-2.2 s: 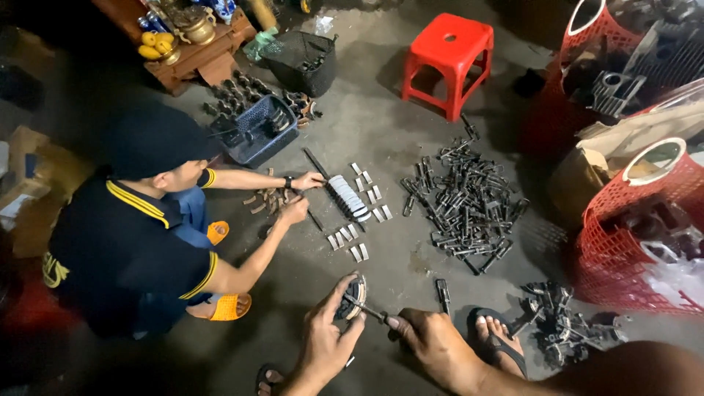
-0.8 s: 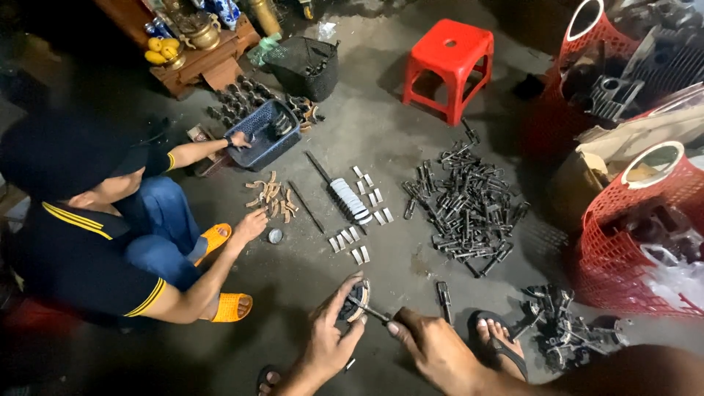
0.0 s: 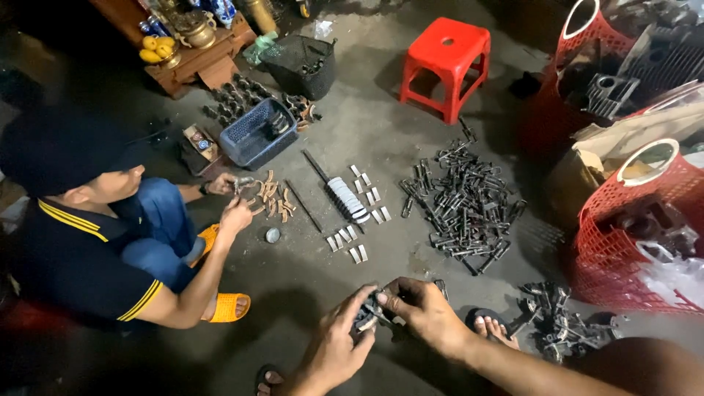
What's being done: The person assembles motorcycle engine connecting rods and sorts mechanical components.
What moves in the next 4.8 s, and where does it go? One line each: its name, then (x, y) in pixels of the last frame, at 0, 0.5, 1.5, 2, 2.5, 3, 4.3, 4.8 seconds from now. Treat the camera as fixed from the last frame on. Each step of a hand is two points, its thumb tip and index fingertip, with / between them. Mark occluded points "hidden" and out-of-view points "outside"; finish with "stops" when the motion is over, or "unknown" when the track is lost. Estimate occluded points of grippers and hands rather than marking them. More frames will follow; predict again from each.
round metal engine part: (366, 312) (371, 317) (365, 308) (364, 317) (363, 318) (342, 304) (343, 305) (358, 333)
thin steel rod tool: (382, 317) (388, 324) (382, 320) (380, 330) (382, 333) (384, 325) hidden (408, 338)
dark metal screw clamp: (441, 289) (441, 289) (441, 289) (441, 289) (441, 289) (441, 289) (364, 305) (381, 333)
left hand: (371, 326)/(369, 283) (376, 332)/(375, 288) (364, 322)/(366, 282) (362, 332)/(369, 291) (365, 335)/(375, 293) (352, 315)/(350, 278) (352, 317)/(355, 304) (369, 351)/(383, 342)
right hand: (381, 299)/(384, 306) (385, 301)/(388, 310) (378, 354)/(396, 333) (382, 374)/(384, 344) (384, 381)/(386, 362) (391, 276)/(394, 286) (380, 313)/(393, 289) (388, 342)/(405, 318)

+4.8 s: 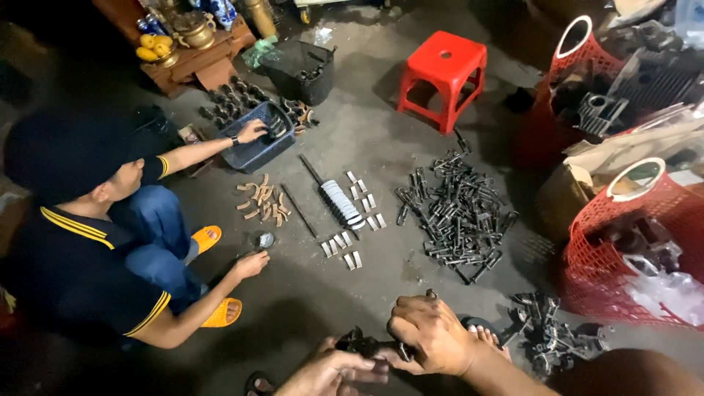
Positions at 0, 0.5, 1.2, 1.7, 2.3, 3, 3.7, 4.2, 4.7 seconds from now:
round metal engine part: (354, 344) (354, 347) (341, 332) (346, 314) (340, 320) (328, 342) (330, 360) (332, 370) (335, 378)
thin steel rod tool: (404, 350) (398, 349) (411, 337) (426, 321) (421, 315) (419, 346) (416, 353) (417, 356) (417, 349)
dark metal screw clamp: (381, 346) (380, 348) (369, 330) (372, 317) (367, 321) (358, 344) (356, 355) (360, 358) (368, 355)
left hand: (365, 363)/(379, 354) (366, 364)/(378, 359) (360, 350)/(357, 328) (356, 318)/(354, 297) (354, 320)/(350, 298) (351, 322)/(338, 296) (346, 335)/(349, 319) (345, 350)/(354, 331) (353, 357)/(361, 341)
right hand: (385, 353)/(401, 329) (382, 348)/(393, 327) (400, 315)/(403, 318) (412, 305)/(404, 324) (408, 302)/(401, 315) (406, 325)/(402, 327) (400, 331)/(397, 333) (406, 335)/(396, 332) (406, 335)/(404, 320)

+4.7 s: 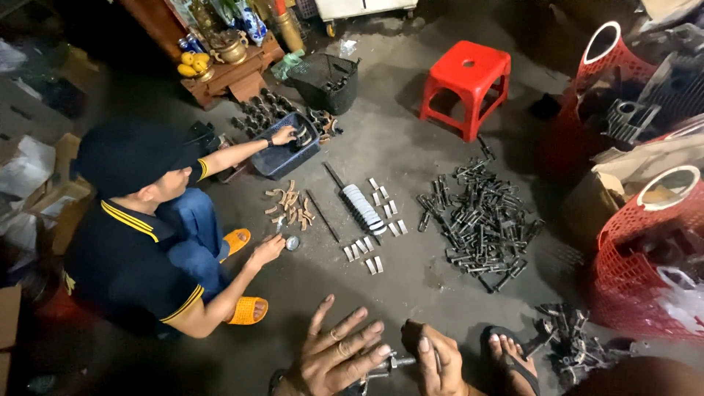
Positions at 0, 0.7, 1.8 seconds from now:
round metal engine part: (356, 384) (355, 382) (353, 308)
thin steel rod tool: (438, 361) (433, 355) (387, 318)
left hand: (374, 364)/(383, 348) (372, 355)/(380, 338) (370, 324)/(344, 271)
right hand: (427, 346)/(425, 330) (418, 344)/(423, 330) (412, 312)/(406, 332)

